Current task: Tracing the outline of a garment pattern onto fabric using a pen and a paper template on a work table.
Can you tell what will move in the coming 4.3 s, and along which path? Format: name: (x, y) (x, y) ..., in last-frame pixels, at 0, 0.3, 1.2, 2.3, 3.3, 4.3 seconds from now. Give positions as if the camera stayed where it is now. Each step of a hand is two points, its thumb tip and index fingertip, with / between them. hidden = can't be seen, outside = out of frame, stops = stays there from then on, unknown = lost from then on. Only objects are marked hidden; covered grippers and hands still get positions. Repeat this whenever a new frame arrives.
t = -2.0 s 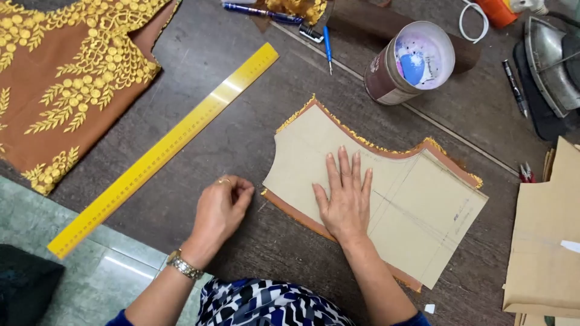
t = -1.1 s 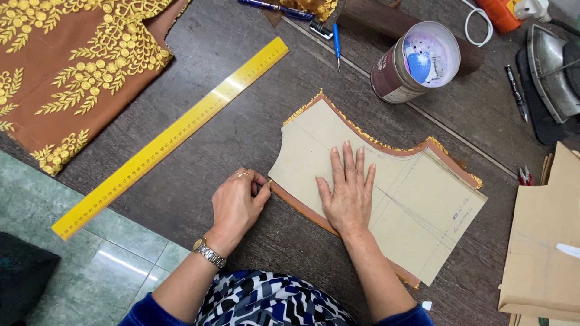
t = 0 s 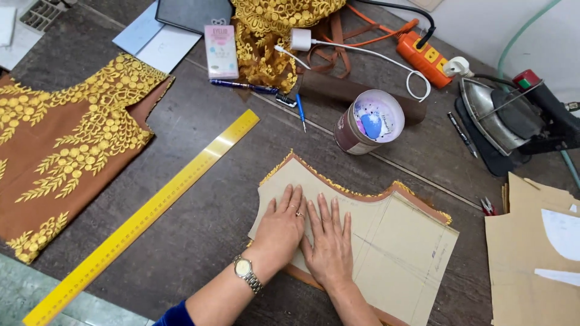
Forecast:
beige paper pattern template: (355, 237) (356, 235) (357, 237) (354, 235) (344, 231) (344, 231)
left hand: (296, 227)/(305, 197) (293, 218)/(304, 185) (292, 214)/(307, 184) (293, 215)/(309, 185) (301, 251)/(317, 192) (308, 257)/(319, 190)
right hand: (299, 233)/(309, 201) (299, 232)/(309, 200) (299, 231)/(310, 200) (299, 232)/(311, 199) (309, 234)/(317, 203) (379, 290)/(393, 273)

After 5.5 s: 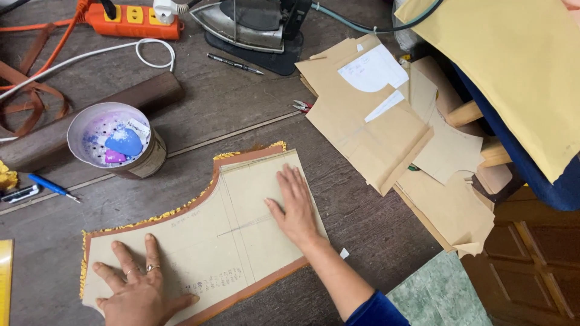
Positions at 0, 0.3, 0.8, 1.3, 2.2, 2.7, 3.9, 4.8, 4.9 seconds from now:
left hand: (198, 298)/(147, 237) (198, 300)/(147, 239) (198, 299)/(147, 240) (199, 299)/(149, 241) (198, 301)/(150, 241) (197, 310)/(149, 244) (198, 289)/(140, 264) (199, 295)/(153, 242) (197, 295)/(151, 243)
right hand: (266, 199)/(278, 171) (318, 188)/(321, 184) (313, 212)/(324, 215) (314, 211)/(323, 213) (314, 210)/(323, 214) (295, 200)/(303, 192) (130, 272)/(112, 262) (212, 224)/(212, 196) (241, 208)/(242, 181)

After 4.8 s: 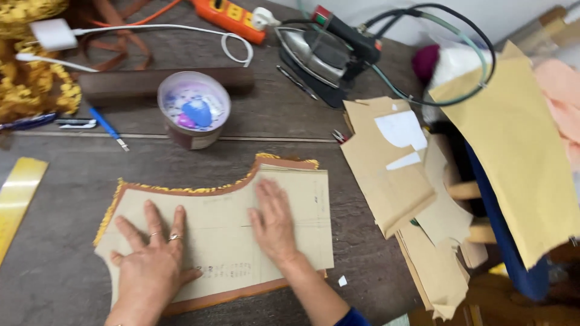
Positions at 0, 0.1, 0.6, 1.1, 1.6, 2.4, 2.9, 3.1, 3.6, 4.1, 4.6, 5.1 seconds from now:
small white tailor's chalk: (343, 281) (343, 281) (343, 281) (343, 281) (343, 281) (343, 281) (343, 281) (343, 281) (343, 281) (343, 281) (347, 281) (223, 216)
left hand: (202, 276)/(180, 209) (202, 275)/(178, 209) (202, 273)/(179, 206) (202, 287)/(179, 205) (178, 227)/(190, 202) (214, 280)/(197, 201) (221, 280)/(191, 205) (219, 282)/(190, 206) (212, 285)/(184, 207) (213, 287)/(184, 209) (213, 290)/(182, 210) (209, 291)/(177, 210)
right hand: (250, 208)/(257, 183) (276, 203)/(284, 180) (290, 201)/(300, 179) (292, 197)/(303, 176) (292, 196)/(304, 175) (292, 203)/(302, 182) (285, 232)/(301, 184) (284, 232)/(300, 186) (284, 231)/(299, 187) (353, 266)/(355, 264) (345, 280)/(353, 281) (223, 222)/(221, 212)

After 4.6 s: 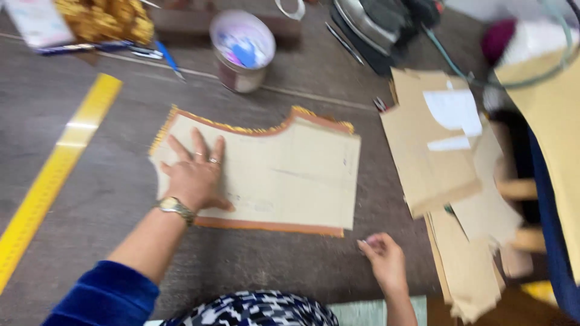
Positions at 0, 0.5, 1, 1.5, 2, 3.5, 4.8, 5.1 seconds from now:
small white tailor's chalk: (362, 244) (254, 149) (274, 103) (278, 93) (278, 93) (278, 95) (160, 130) (150, 148)
long dark wooden block: (222, 29) (222, 29) (222, 29) (219, 36) (258, 28) (267, 175) stops
left hand: (235, 213)/(220, 138) (232, 212)/(215, 136) (231, 214)/(217, 137) (201, 174)/(219, 139) (234, 209)/(221, 135) (207, 201)/(206, 144) (206, 166)/(193, 146) (205, 167)/(197, 155)
right hand: (360, 243)/(368, 246) (252, 155)/(252, 146) (273, 105)/(272, 103) (273, 43)/(266, 10) (282, 46)/(282, 18) (279, 98)/(285, 92) (156, 132)/(146, 124) (145, 143)/(139, 144)

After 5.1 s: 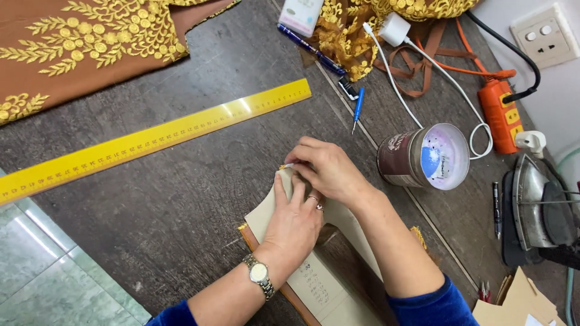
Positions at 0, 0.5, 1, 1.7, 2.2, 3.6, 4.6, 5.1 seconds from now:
small white tailor's chalk: (288, 167) (285, 168) (308, 130) stops
dark blue pen: (308, 48) (308, 48) (308, 48) (308, 48) (308, 48) (355, 106) (341, 102) (357, 136)
dark blue pen cap: (333, 66) (333, 66) (333, 66) (333, 66) (333, 66) (343, 66) (325, 77) (310, 73)
left hand: (313, 220)/(312, 200) (315, 220)/(317, 194) (310, 217)/(319, 189) (308, 210)/(320, 182) (310, 202)/(321, 180) (310, 209)/(311, 187) (307, 207)/(308, 183) (308, 205)/(308, 182)
right hand: (294, 165)/(291, 162) (290, 166)/(290, 167) (310, 137)/(309, 125) (334, 86)/(337, 86) (362, 91)/(359, 89) (351, 116)/(344, 73) (330, 86)/(322, 101) (353, 125)/(352, 98)

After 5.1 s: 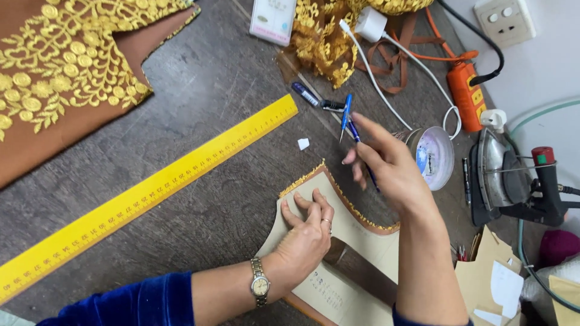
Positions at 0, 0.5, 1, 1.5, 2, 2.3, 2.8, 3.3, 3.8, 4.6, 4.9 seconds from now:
dark blue pen: (363, 156) (354, 188) (329, 188) (324, 187) (325, 187) (325, 187) (325, 186) (328, 185) (332, 183) (324, 176) (322, 177)
left hand: (320, 228)/(314, 203) (318, 230)/(316, 208) (312, 232)/(317, 210) (313, 232)/(317, 210) (314, 231)/(317, 209) (314, 232)/(316, 209) (314, 231)/(316, 209) (314, 231)/(314, 209) (315, 231)/(315, 208) (316, 236)/(315, 220) (314, 235)/(315, 219)
right hand: (359, 147)/(352, 115) (335, 185)/(324, 174) (314, 188)/(313, 187) (308, 188)/(308, 185) (309, 185)/(308, 184) (310, 185)/(309, 185) (310, 184)/(309, 184) (312, 182)/(312, 183) (315, 181)/(314, 183) (303, 183)/(302, 180) (301, 185)/(299, 182)

